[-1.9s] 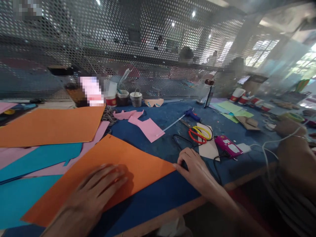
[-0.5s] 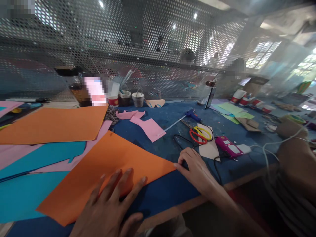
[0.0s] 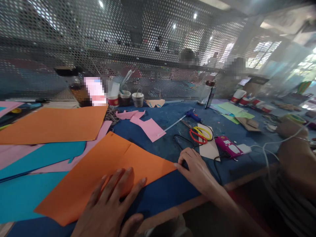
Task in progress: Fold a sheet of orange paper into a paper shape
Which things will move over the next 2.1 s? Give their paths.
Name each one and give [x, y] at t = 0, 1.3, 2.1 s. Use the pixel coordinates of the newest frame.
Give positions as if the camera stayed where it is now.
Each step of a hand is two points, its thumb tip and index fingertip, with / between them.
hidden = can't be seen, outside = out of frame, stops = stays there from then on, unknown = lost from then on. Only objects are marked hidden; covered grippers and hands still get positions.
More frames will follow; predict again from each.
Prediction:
left hand: [141, 211]/[145, 180] [144, 218]/[147, 184] [143, 216]/[146, 183]
right hand: [178, 163]/[181, 166] [186, 158]/[182, 158] [155, 222]/[148, 187]

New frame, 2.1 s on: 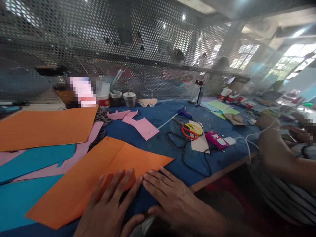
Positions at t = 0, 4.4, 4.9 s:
folded orange paper sheet: [101, 172] [136, 154] [138, 160]
bunch of keys with black heads: [99, 137] [68, 143] [57, 123]
left hand: [140, 210]/[141, 180] [65, 130]/[67, 128] unknown
right hand: [151, 213]/[143, 182] [154, 144]/[153, 135] [155, 149]/[152, 140]

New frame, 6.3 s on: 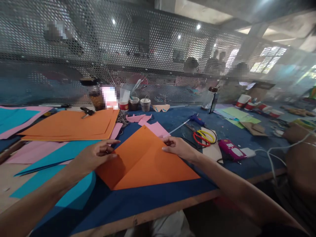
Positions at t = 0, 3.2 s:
left hand: [120, 146]/[118, 142] [123, 216]/[129, 190]
right hand: [161, 149]/[160, 145] [176, 186]/[174, 182]

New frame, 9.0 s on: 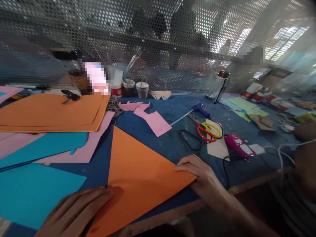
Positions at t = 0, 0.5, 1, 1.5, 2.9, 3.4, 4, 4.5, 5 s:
folded orange paper sheet: [138, 176] [136, 168] [137, 163] stops
right hand: [193, 175]/[175, 173] [182, 168]/[176, 169] [177, 165]/[178, 170] [177, 164]/[181, 171] [178, 165]/[183, 169] [180, 165]/[180, 159] [180, 164]/[177, 167] stops

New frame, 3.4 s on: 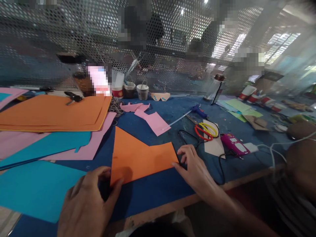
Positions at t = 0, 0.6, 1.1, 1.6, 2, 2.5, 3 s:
left hand: [118, 177]/[109, 170] [121, 194]/[140, 175] [150, 205]/[149, 176] [155, 207]/[152, 176] [153, 203]/[148, 175] [142, 190]/[147, 175] [144, 175]/[144, 179]
right hand: [178, 162]/[178, 157] [178, 161]/[175, 164] [177, 162]/[173, 164] [177, 162]/[174, 164] [177, 161]/[174, 164] [152, 169]/[152, 169] [159, 171]/[154, 168]

